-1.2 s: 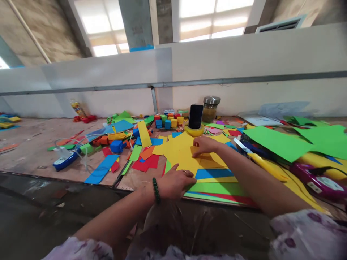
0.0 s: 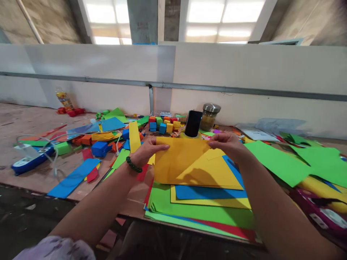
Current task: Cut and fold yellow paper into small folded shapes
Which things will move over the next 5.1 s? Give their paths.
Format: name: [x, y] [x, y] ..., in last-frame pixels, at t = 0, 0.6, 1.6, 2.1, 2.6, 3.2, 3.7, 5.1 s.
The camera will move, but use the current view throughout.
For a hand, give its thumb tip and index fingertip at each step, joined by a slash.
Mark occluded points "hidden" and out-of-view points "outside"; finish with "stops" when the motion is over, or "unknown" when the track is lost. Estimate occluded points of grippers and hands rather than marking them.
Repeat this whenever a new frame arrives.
yellow paper piece with a pointed corner: [180, 159] [194, 192] [190, 181] [188, 181] [196, 148] [195, 149] [188, 140] [202, 177]
left hand: [171, 148]/[173, 145] [197, 201]/[202, 193] outside/[212, 224] outside/[212, 225] [180, 171]/[168, 144] [186, 144]/[180, 144] [174, 136]/[170, 138] [183, 159]/[186, 161]
right hand: [208, 143]/[211, 145] [200, 173]/[201, 164] [203, 163]/[211, 164] [196, 172]/[198, 163] [211, 156]/[210, 153] [205, 148]/[205, 148] [205, 154]/[202, 153] [230, 139]/[217, 142]

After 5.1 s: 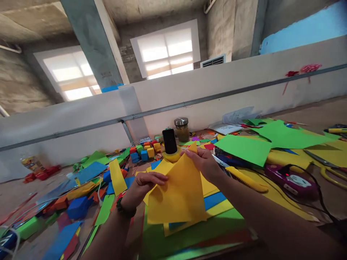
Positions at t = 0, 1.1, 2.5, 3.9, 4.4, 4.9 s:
yellow paper piece with a pointed corner: [178, 194] [182, 194] [175, 195] [173, 189] [176, 195] [180, 198]
left hand: [159, 183]/[162, 184] [168, 185]/[164, 195] [161, 198]/[160, 204] [160, 195]/[159, 181] [164, 204]/[163, 189] [166, 209]/[167, 193]
right hand: [185, 151]/[181, 156] [192, 145]/[181, 147] [187, 202]/[180, 188] [184, 190]/[185, 181] [189, 194]/[187, 187] [191, 199]/[192, 190]

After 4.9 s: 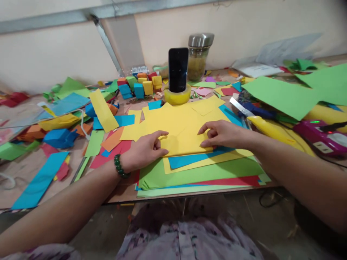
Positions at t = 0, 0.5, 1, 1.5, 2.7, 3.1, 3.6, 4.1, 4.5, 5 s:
yellow paper piece with a pointed corner: [184, 142] [185, 143] [186, 144] [185, 144] [181, 145] [188, 143] [177, 144] [173, 143] [186, 144] [187, 139]
left hand: [167, 151]/[168, 136] [167, 151]/[169, 137] [167, 152]/[170, 136] [166, 151]/[173, 135] [166, 153]/[182, 158] [168, 154]/[180, 158] [159, 162]/[173, 160] [168, 171]/[175, 158] [165, 170]/[171, 164] [180, 164]/[187, 158]
right hand: [199, 145]/[199, 136] [198, 145]/[200, 136] [198, 145]/[199, 137] [201, 146]/[198, 137] [200, 157]/[190, 162] [235, 153]/[216, 159] [201, 159]/[185, 158] [199, 158]/[184, 157] [238, 166]/[216, 161] [200, 159]/[188, 158]

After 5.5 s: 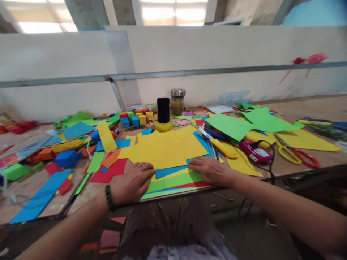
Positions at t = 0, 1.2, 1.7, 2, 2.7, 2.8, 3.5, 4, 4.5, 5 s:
yellow paper piece with a pointed corner: [168, 157] [175, 170] [178, 172] [179, 171] [181, 175] [181, 176] [184, 178] [183, 179] [185, 179] [186, 179]
yellow utility knife: [220, 146] [247, 181] [225, 192] [224, 192] [224, 195] [223, 195] [222, 198] [222, 195] stops
left hand: [151, 179]/[156, 176] [186, 171]/[172, 168] [178, 173]/[184, 161] [176, 171]/[179, 166] [178, 180]/[186, 171] [179, 182]/[186, 172] [182, 185]/[188, 173] [175, 184]/[184, 176] [179, 187]/[188, 177] [181, 184]/[189, 175]
right hand: [200, 171]/[188, 172] [249, 185]/[244, 174] [227, 193]/[226, 190] [225, 194]/[222, 190] [227, 199]/[226, 194] [225, 199]/[224, 194] [224, 202]/[222, 196] [223, 200]/[222, 193] [231, 200]/[229, 195] [226, 198]/[223, 191]

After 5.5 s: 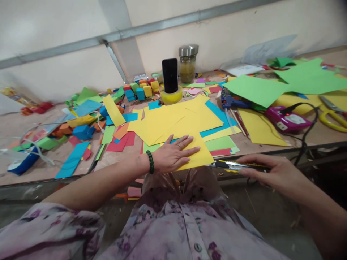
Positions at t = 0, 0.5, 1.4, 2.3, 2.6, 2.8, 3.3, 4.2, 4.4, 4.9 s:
yellow paper piece with a pointed corner: [197, 153] [196, 154] hidden hidden [200, 152] [197, 153] hidden hidden [197, 151] [190, 152]
yellow utility knife: [236, 167] [237, 166] [233, 165] [226, 169] [226, 167] [225, 167] [212, 168] [195, 174] [214, 183] [234, 116]
right hand: [240, 171]/[238, 165] [238, 169]/[236, 163] [238, 170]/[236, 162] [230, 172]/[228, 165] [232, 171]/[230, 164] [230, 170]/[227, 163] [220, 172]/[219, 166] [203, 176]/[203, 172] [230, 174]/[227, 167] [230, 125]/[227, 120]

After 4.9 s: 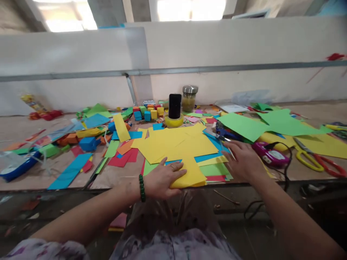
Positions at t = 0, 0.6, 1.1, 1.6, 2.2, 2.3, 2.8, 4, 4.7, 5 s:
yellow paper piece with a pointed corner: [189, 175] [183, 173] [178, 132] [185, 126] [181, 129] [180, 129] [186, 133] hidden hidden hidden
yellow utility knife: [227, 147] [239, 144] stops
rectangular yellow paper sheet: [160, 147] [160, 147] [160, 147] [160, 147] [160, 147] [160, 147] [161, 131] [180, 133] [178, 130] [175, 128]
left hand: [181, 192]/[188, 172] [165, 177]/[175, 175] [151, 136]/[156, 141] unknown
right hand: [223, 154]/[221, 148] [196, 181]/[193, 167] [188, 127]/[191, 129] [191, 122]/[194, 125] [188, 131]/[185, 135] [188, 133]/[185, 136] [192, 116]/[185, 116] [203, 116]/[206, 101] [197, 117]/[195, 107] [190, 123]/[191, 110]

